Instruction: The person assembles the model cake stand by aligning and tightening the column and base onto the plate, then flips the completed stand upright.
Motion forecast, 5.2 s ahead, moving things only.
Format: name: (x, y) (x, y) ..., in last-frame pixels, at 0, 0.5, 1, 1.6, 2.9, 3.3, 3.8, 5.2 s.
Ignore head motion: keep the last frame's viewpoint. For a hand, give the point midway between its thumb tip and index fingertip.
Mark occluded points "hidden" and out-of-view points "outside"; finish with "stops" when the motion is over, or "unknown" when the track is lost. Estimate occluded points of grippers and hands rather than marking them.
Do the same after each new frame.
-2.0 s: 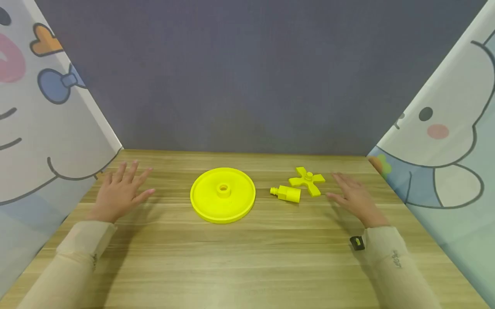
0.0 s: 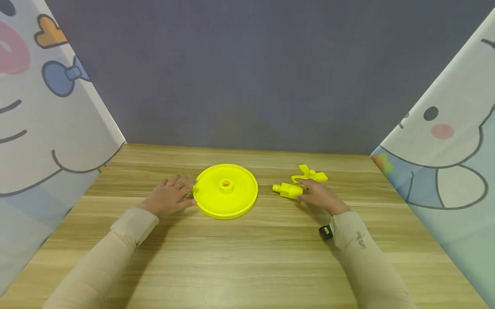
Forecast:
yellow threaded column: (288, 191) (289, 190) (289, 190) (286, 188) (262, 178) (250, 177) (240, 177) (235, 174)
right hand: (297, 190) (295, 193) (294, 193) (292, 191) (267, 180) (254, 179) (241, 178) (233, 171)

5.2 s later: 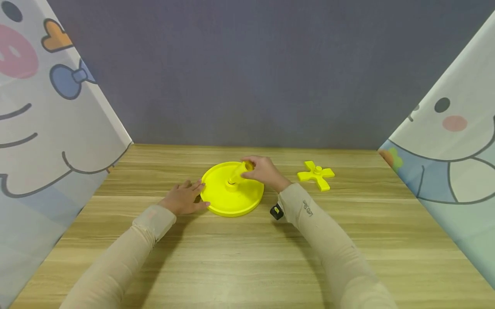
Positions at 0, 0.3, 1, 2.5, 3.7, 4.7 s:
right hand: (239, 169) (236, 168) (226, 166) (225, 167) (228, 168) (229, 166)

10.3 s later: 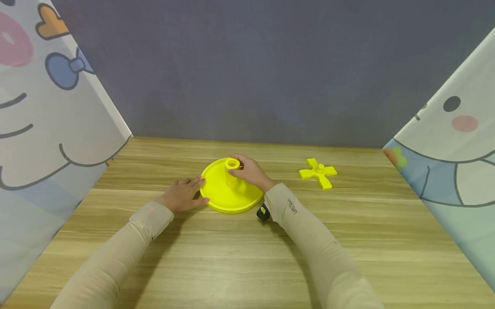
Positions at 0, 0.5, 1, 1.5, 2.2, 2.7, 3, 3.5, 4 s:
yellow cross-shaped base: (319, 172) (319, 172) (319, 172) (319, 172) (319, 172) (318, 173) (318, 173) (318, 172) (308, 174)
right hand: (227, 164) (226, 164) (229, 163) (272, 154) (324, 165) (331, 172) (329, 177) (326, 182) (319, 184)

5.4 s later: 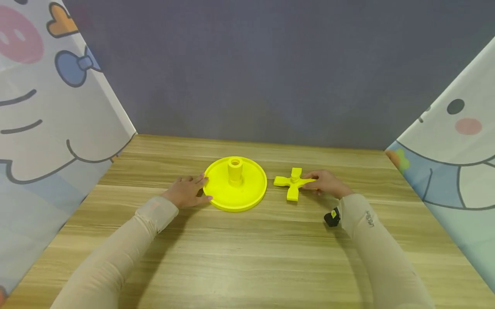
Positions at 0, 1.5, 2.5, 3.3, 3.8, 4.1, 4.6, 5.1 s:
yellow cross-shaped base: (295, 183) (283, 160) (251, 152) (238, 151) (234, 156) stops
right hand: (304, 184) (294, 164) (258, 157) (248, 161) (244, 165) stops

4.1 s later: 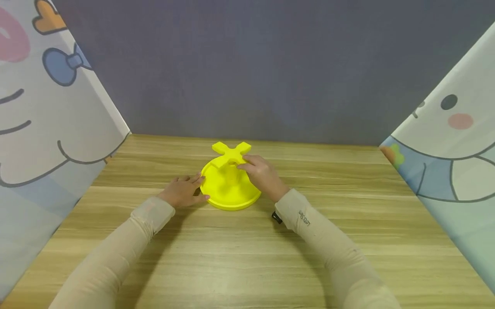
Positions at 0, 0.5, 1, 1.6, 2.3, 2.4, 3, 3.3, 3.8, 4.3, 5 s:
right hand: (240, 166) (239, 168) (242, 166) (234, 174) (243, 156) (243, 157) (240, 167) (236, 174) (240, 161) (248, 161) (234, 176)

